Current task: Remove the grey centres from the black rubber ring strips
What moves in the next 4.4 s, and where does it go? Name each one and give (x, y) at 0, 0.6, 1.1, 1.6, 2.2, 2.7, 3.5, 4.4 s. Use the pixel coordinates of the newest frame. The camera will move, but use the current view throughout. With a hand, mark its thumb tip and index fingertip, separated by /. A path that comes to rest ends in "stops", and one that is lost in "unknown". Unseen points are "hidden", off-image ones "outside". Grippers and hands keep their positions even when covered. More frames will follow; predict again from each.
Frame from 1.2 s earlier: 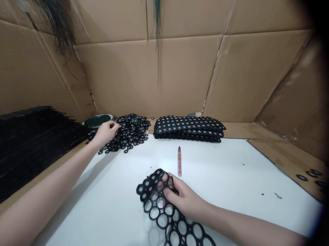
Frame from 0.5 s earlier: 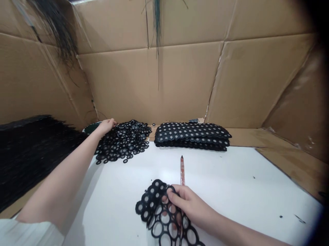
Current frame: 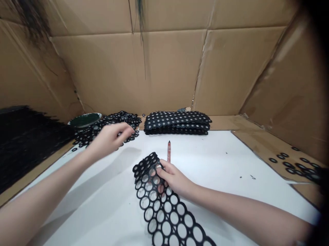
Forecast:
black rubber ring strip: (163, 208) (168, 215) (166, 216) (172, 215) (171, 217) (170, 215) stops
handful of small black rings: hidden hidden hidden (132, 154) (145, 170) (145, 170) (147, 172) (146, 175)
left hand: (131, 131)/(131, 134) (131, 147)/(133, 152) (151, 173)/(153, 176) (134, 156)/(135, 162) (145, 166)/(145, 172) (148, 174)/(148, 173) (146, 171)/(149, 176) (145, 173)/(148, 178)
right hand: (154, 167)/(154, 172) (158, 173)/(156, 172) (156, 175)/(153, 177) (153, 177)/(154, 176) (153, 177)/(154, 175) (157, 170)/(157, 168) (156, 172)/(156, 169) (158, 178)/(157, 178)

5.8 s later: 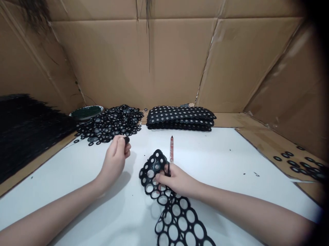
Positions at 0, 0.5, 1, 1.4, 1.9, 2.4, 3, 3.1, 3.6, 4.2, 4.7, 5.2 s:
handful of small black rings: (126, 141) (151, 163) (127, 138) (152, 160) (146, 156) (148, 157) (150, 161) (149, 161) (149, 159) (128, 139) (152, 165) (147, 158)
left hand: (131, 142)/(133, 149) (157, 171)/(155, 165) (131, 144)/(134, 143) (154, 166)/(155, 160) (140, 153)/(146, 153) (145, 164)/(148, 154) (154, 168)/(155, 161) (152, 167)/(154, 161) (147, 159)/(152, 161) (132, 143)/(132, 141) (154, 171)/(153, 168) (147, 157)/(150, 160)
right hand: (155, 175)/(157, 182) (156, 168)/(150, 172) (156, 170)/(154, 178) (158, 171)/(162, 175) (159, 179)/(162, 179) (154, 173)/(155, 174) (156, 171)/(155, 171) (155, 171)/(155, 172) (154, 171)/(155, 172) (158, 168)/(161, 170) stops

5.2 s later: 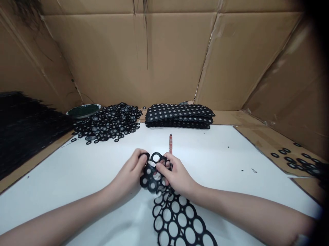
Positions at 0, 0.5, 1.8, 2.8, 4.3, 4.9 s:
black rubber ring strip: (172, 207) (174, 206) (176, 206) (176, 208) (176, 199) (173, 191)
handful of small black rings: (145, 156) hidden (133, 150) hidden (146, 170) (139, 162)
left hand: (145, 154)/(149, 157) (147, 163)/(150, 163) (133, 149)/(135, 151) (148, 159)/(150, 168) (145, 167)/(145, 173) (141, 160)/(137, 162)
right hand: (157, 163)/(160, 165) (158, 161)/(163, 158) (157, 164)/(160, 166) (154, 165)/(158, 171) (166, 150)/(165, 155) (173, 142)/(169, 143)

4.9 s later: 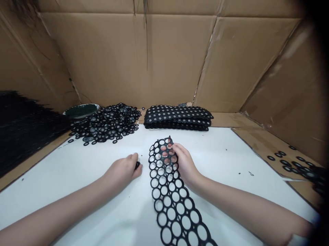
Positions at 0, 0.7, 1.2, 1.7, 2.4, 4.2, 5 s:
black rubber ring strip: (172, 195) (164, 170) (160, 174) (118, 182) outside hidden hidden
left hand: (139, 162)/(136, 164) (114, 103)/(110, 101) (138, 127)/(141, 124) (85, 141)/(83, 144) unknown
right hand: (172, 145)/(168, 146) (166, 145)/(165, 147) (162, 148)/(160, 149) (154, 202)/(147, 188) (47, 93)/(53, 92) (176, 104)/(180, 103) (192, 116)/(193, 101)

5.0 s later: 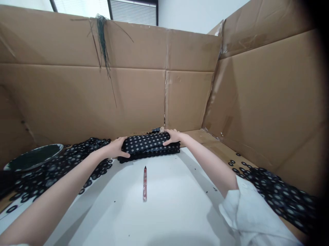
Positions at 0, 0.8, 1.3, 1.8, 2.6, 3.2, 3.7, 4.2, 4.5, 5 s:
black rubber strip with filled rings: (148, 141) (148, 141) (109, 166) (109, 199) (136, 196) (135, 199) (137, 198) (139, 206) (136, 202) (132, 203)
left hand: (129, 155)/(129, 137) (128, 144)/(130, 139) unknown
right hand: (164, 145)/(163, 130) (164, 146)/(166, 128) (136, 174)/(142, 147) (137, 204)/(144, 177) (165, 201)/(171, 189) (166, 196)/(167, 177) (168, 200)/(170, 188) (172, 208)/(172, 197) (171, 208)/(168, 183) (171, 188)/(168, 178)

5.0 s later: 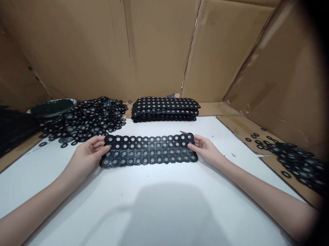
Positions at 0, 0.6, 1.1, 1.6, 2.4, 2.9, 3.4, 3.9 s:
left hand: (112, 146)/(108, 140) (107, 144)/(102, 139) (109, 143)/(108, 146) (110, 143)/(109, 148) (110, 144)/(110, 147) (111, 144)/(110, 148) (111, 145)/(108, 152) (112, 146)/(113, 150)
right hand: (188, 145)/(184, 137) (190, 141)/(190, 145) (196, 142)/(197, 147) (196, 141)/(196, 146) stops

